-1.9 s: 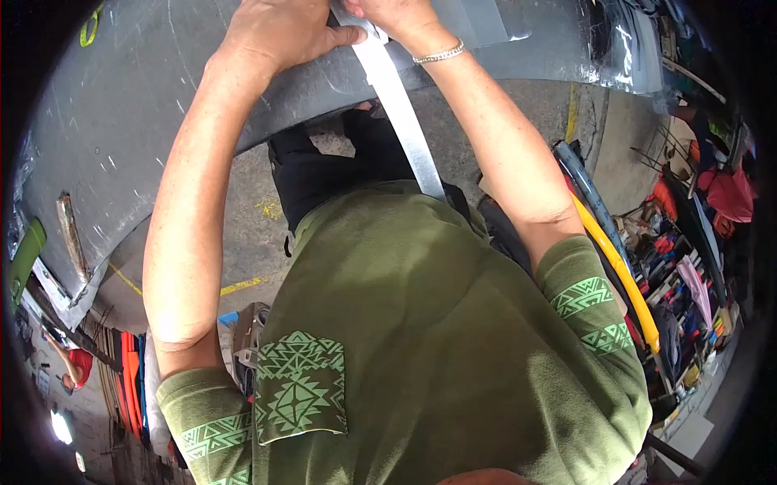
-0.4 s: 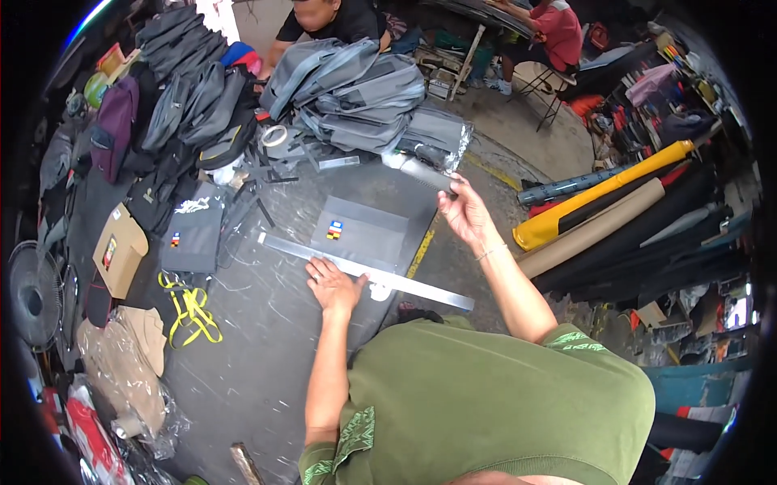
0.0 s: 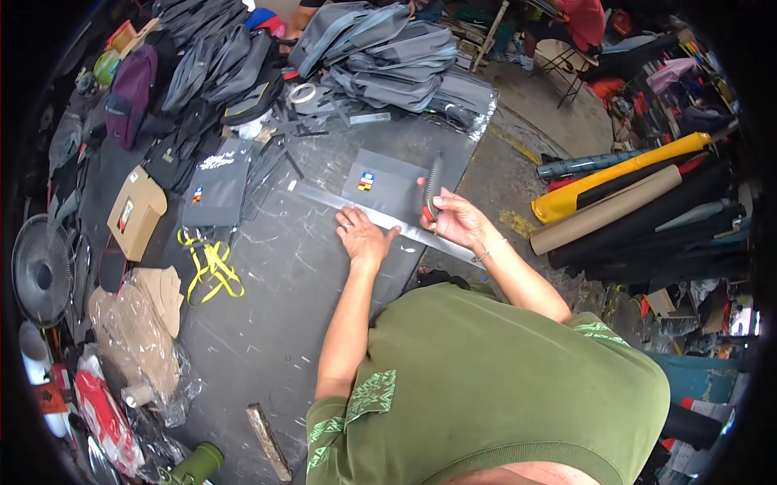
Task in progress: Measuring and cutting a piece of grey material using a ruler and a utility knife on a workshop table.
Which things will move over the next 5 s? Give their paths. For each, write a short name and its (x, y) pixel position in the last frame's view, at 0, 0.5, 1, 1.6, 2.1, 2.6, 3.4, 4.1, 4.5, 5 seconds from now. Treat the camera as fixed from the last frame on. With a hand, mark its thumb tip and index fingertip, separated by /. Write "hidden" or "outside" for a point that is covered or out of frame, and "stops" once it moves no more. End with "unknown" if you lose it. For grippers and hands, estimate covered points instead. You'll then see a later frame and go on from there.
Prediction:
long metal ruler: (384, 221) (378, 216) (426, 182) (401, 191) (408, 189) (387, 189) (399, 180) (406, 191) (407, 194) (386, 214)
utility knife: (432, 192) (450, 239) (503, 227) (466, 199) (462, 194) (459, 202) (471, 189) (461, 196) (467, 208) (460, 235)
left hand: (403, 230)/(354, 208) (379, 230)/(361, 205) (387, 227)/(371, 203) (392, 245)/(363, 237) unknown
right hand: (442, 197)/(430, 185) (451, 249)/(467, 245) (492, 229)/(500, 229) (461, 206)/(467, 209) (457, 201)/(462, 203) (457, 207)/(464, 206) (473, 196)/(484, 195) (458, 201)/(468, 200) (467, 214)/(473, 218) (453, 237)/(461, 240)

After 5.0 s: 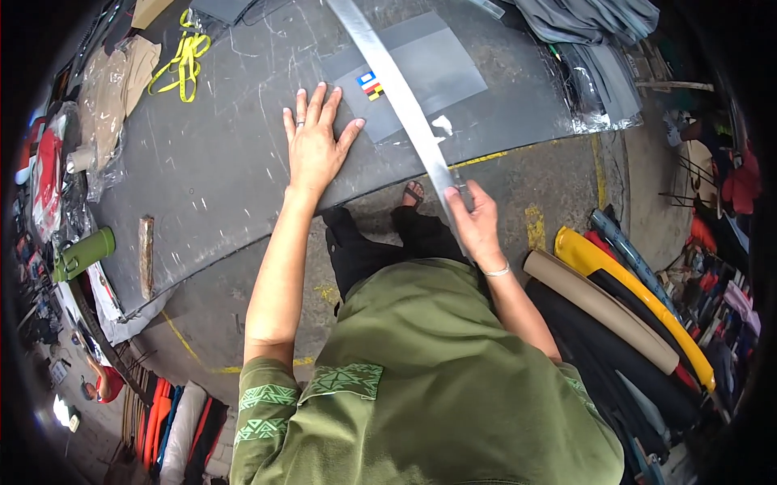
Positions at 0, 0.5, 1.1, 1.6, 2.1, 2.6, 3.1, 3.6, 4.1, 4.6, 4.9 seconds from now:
long metal ruler: (403, 103) (375, 122) (374, 120) (374, 122) (372, 123) (374, 126) stops
utility knife: (464, 194) (426, 183) (427, 183) (432, 187) (432, 187) (434, 183) (438, 181) stops
left hand: (365, 123)/(339, 91) (368, 113)/(342, 72) stops
right hand: (453, 190)/(460, 198) (419, 185)/(428, 189) (417, 184)/(429, 189) (418, 188)/(419, 191) stops

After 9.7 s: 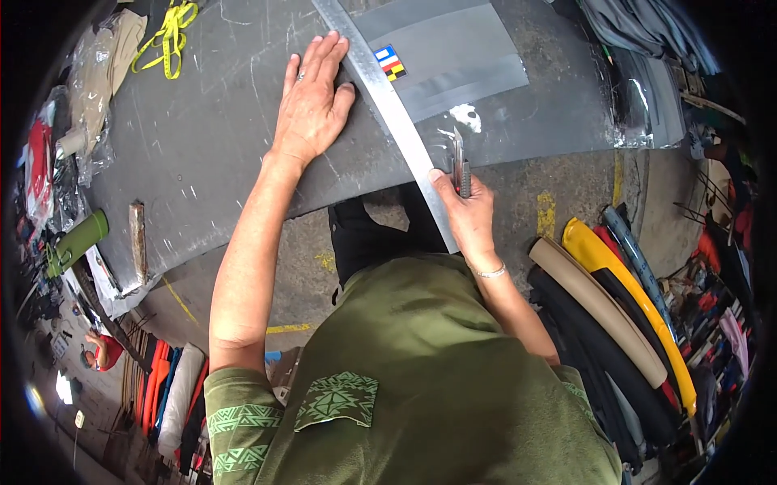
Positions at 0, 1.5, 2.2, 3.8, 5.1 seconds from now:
long metal ruler: (390, 107) (391, 114) (398, 117) (411, 123) (403, 122)
utility knife: (463, 172) (458, 174) (428, 139) (432, 137) (540, 87)
left hand: (351, 87)/(348, 42) (397, 112)/(351, 35) (390, 114)/(348, 41) (399, 115)/(357, 39) (391, 115)/(352, 37)
right hand: (438, 174)/(442, 190) (436, 176)/(441, 187) (443, 163)/(439, 123) (444, 163)/(432, 119) (498, 98)/(502, 90)

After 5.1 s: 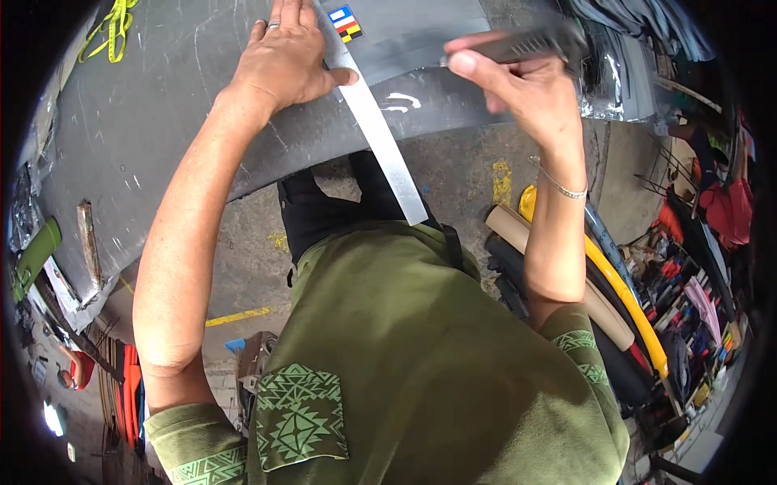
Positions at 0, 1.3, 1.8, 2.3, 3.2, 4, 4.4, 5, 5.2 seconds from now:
long metal ruler: (354, 87) hidden (357, 96) (356, 95) (350, 78) (340, 89) (389, 54) (497, 46) (493, 46)
utility knife: (510, 48) (357, 59) (356, 60) (357, 62) (473, 41) (409, 158) (471, 174) (513, 184) (513, 188)
grey fabric panel with colourful patch: (406, 24) (406, 24) (406, 24) (406, 24) (406, 24) (406, 24) (406, 24) (364, 27) (354, 26)
right hand: (463, 58)/(466, 51) outside outside outside (475, 2)/outside (403, 179)/(421, 169) (464, 176)/(483, 164) (505, 172)/(498, 185) (504, 173)/(499, 183)

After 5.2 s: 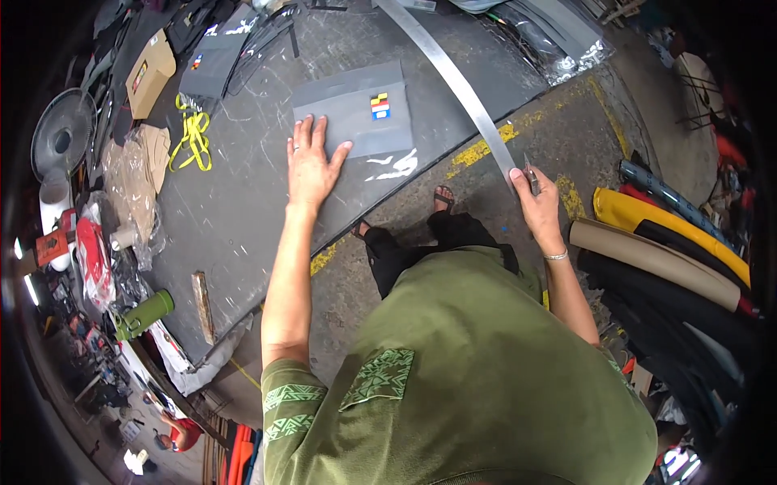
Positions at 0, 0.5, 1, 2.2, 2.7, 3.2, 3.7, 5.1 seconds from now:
long metal ruler: (455, 80) (398, 108) (378, 142) (375, 150) stops
utility knife: (532, 179) (491, 179) (453, 195) (436, 175) (440, 174) stops
grey fabric panel with colourful patch: (353, 113) (385, 97) (389, 101) stops
right hand: (515, 170)/(521, 182) (474, 175)/(485, 185) (441, 192)/(453, 188) (417, 182)/(421, 186) (418, 183)/(426, 188) (419, 184)/(425, 187) (419, 186)/(425, 189) (423, 187)/(430, 192)

